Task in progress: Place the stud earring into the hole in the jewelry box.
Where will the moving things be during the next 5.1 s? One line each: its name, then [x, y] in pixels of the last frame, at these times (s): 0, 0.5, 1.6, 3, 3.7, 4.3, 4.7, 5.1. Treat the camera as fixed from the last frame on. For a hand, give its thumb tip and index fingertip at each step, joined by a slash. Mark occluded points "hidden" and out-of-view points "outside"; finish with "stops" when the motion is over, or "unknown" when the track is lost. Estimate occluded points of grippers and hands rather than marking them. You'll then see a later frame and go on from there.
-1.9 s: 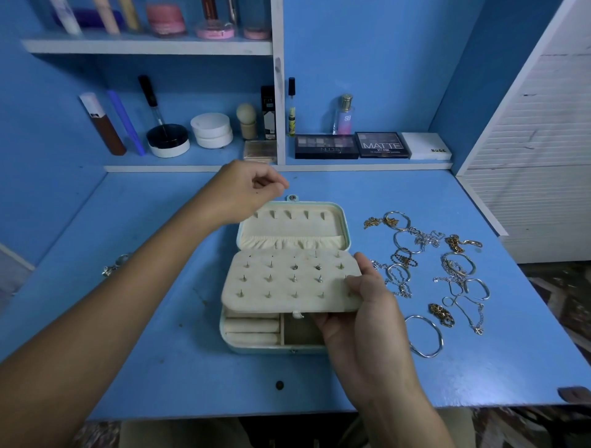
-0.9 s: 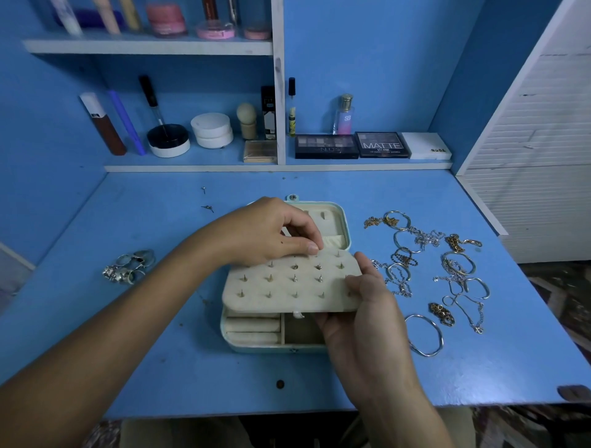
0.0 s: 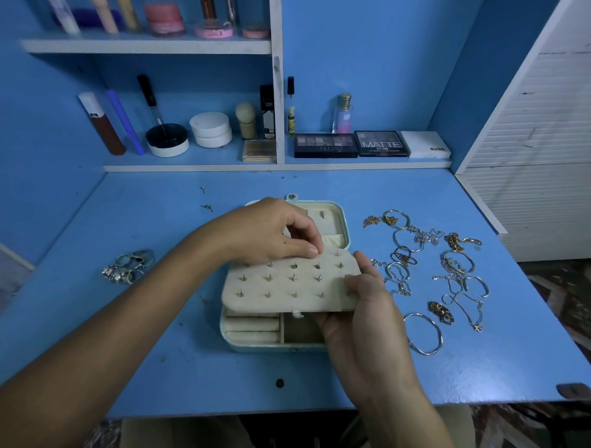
cream earring holder panel: [292, 280] [292, 279] [291, 278] [291, 212] [293, 221] [293, 224] [289, 224] [287, 222]
left hand: [319, 250]/[323, 251] [319, 249]/[319, 253] [236, 308]/[241, 272] [238, 184]/[246, 180] [241, 219]/[248, 210] stops
right hand: [339, 275]/[337, 242] [340, 277]/[336, 242] [340, 274]/[340, 240] [338, 166]/[320, 180] [322, 193]/[321, 200] [279, 164]/[276, 172] [226, 176]/[223, 178] [205, 187]/[195, 183]

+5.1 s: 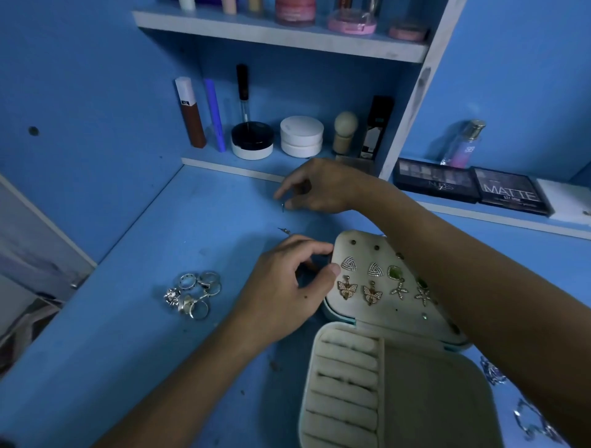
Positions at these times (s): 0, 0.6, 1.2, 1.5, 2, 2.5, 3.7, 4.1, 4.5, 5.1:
cream earring holder panel: [392, 285] [393, 285] [400, 283] [400, 284] [395, 281] [396, 283] [397, 284] [399, 285] [399, 284] [411, 283]
small silver stud earring: [283, 206] [293, 197] [393, 205] [434, 253] [416, 302] [404, 310] [406, 315] hidden hidden hidden
left hand: [336, 267]/[338, 253] [337, 266]/[340, 251] [341, 267]/[343, 240] [339, 269]/[345, 241] [335, 266]/[343, 241] [335, 266]/[345, 241] [338, 266]/[346, 242] [338, 267]/[348, 244] [338, 268]/[348, 244] [340, 272]/[352, 247]
right hand: [286, 205]/[275, 198] [298, 195]/[294, 196] [398, 207]/[392, 207] [441, 259]/[432, 256] [422, 308]/[416, 307] [411, 311]/[405, 304] [418, 320]/[404, 300] [416, 324]/[400, 300] [416, 323]/[402, 303] [428, 338]/[444, 292]

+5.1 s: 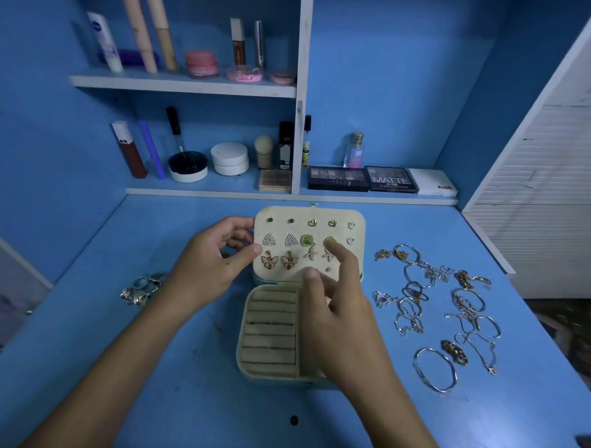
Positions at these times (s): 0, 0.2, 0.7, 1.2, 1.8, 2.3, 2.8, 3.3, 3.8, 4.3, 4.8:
cream earring holder panel: [309, 245] [313, 250] [314, 295] [308, 307] stops
left hand: [260, 248]/[263, 226] [263, 253]/[260, 240] [261, 294]/[254, 290] [232, 309]/[251, 300] [269, 214]/[274, 208] [277, 201]/[285, 200] [272, 200]/[280, 198] [278, 201]/[282, 202] [279, 194]/[279, 199] [289, 206]/[294, 209] [301, 267]/[305, 268]
right hand: [309, 268]/[317, 238] [343, 258]/[353, 245] [391, 276]/[344, 264] [363, 292]/[346, 273] [357, 297]/[343, 273] [358, 298]/[342, 272] [358, 295]/[344, 272] [358, 298]/[343, 270] [357, 295]/[343, 269] [357, 297]/[342, 271] [355, 298]/[339, 273]

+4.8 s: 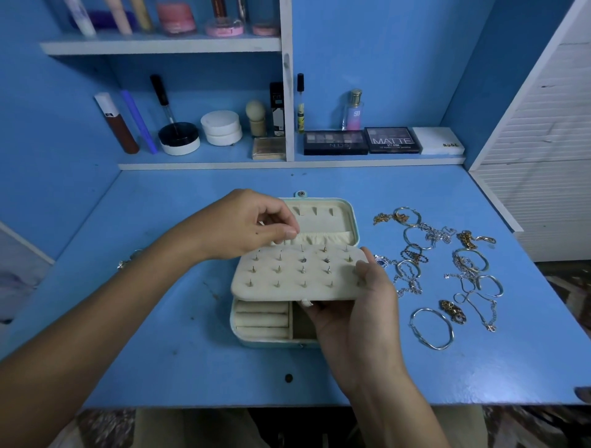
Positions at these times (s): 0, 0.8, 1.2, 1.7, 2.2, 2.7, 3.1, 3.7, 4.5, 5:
cream earring holder panel: [301, 272] [301, 273] [300, 273] [301, 273] [300, 273] [302, 272] [301, 269] [301, 256] [301, 211] [301, 215]
left hand: [294, 233]/[297, 233] [308, 243]/[307, 245] [307, 244]/[310, 246] [301, 247]/[306, 250] [303, 247]/[307, 250] [304, 246]/[307, 249] [254, 254]/[256, 245] [240, 265]/[240, 254] [245, 180]/[253, 175] [248, 194]/[254, 190]
right hand: [348, 261]/[332, 236] [349, 262]/[333, 236] [348, 262]/[333, 236] [348, 261]/[339, 235] [348, 261]/[339, 233] [347, 260]/[336, 233] [351, 249]/[333, 237] [370, 232]/[333, 238] [382, 161]/[372, 150] [324, 170]/[322, 182]

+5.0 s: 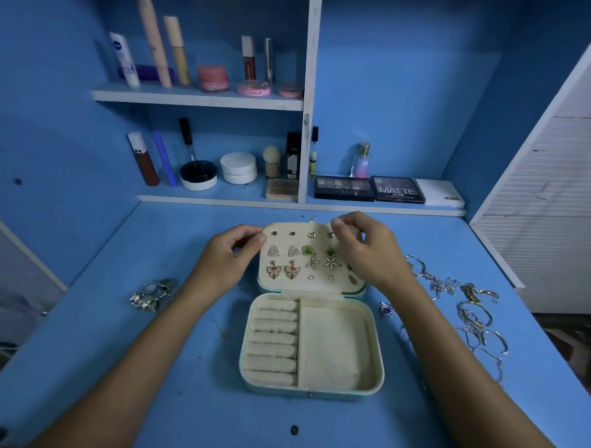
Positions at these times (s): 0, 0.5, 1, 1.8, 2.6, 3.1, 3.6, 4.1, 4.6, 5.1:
small silver stud earring: [233, 243] [233, 243] [233, 243] [235, 242] [280, 263] [285, 272] [293, 277] [293, 277] [293, 277] hidden
left hand: [262, 235]/[269, 232] [262, 249]/[268, 242] [217, 234]/[224, 231] [226, 236]/[231, 239] [273, 269]/[281, 260] [279, 278]/[282, 270] [289, 279]/[294, 274] [287, 278]/[296, 273] [270, 268]/[279, 260] [286, 282]/[293, 265]
right hand: [336, 218]/[333, 228] [324, 244]/[330, 236] [324, 245]/[331, 239] [325, 245]/[332, 235] [301, 256]/[334, 230] [293, 267]/[327, 226] [297, 267]/[326, 224] [297, 266]/[326, 223] [300, 260]/[323, 218] [301, 259]/[323, 216]

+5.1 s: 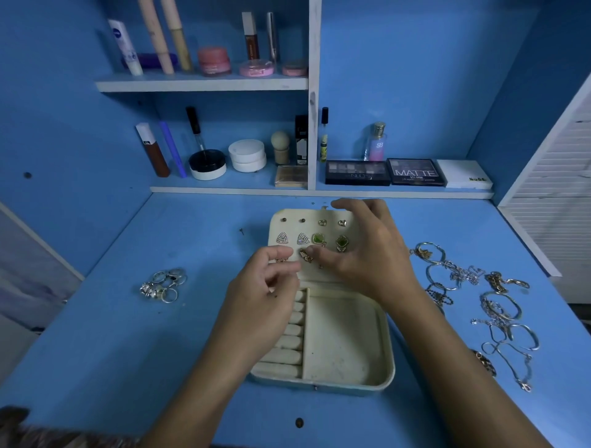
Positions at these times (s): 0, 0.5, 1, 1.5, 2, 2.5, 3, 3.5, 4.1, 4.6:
cream earring holder panel: [322, 247] [321, 243] [326, 284] [322, 304] stops
left hand: [290, 271]/[298, 254] [314, 273]/[282, 247] [271, 266]/[288, 264] [283, 301]/[270, 268] [285, 305]/[268, 266] stops
right hand: [308, 247]/[331, 202] [359, 204]/[353, 197] [405, 188]/[355, 202] [364, 202]/[338, 228] [337, 215]/[333, 223] [315, 200]/[315, 204] [324, 208]/[324, 209] [336, 201]/[326, 202] [338, 203]/[326, 208] [334, 201]/[326, 204]

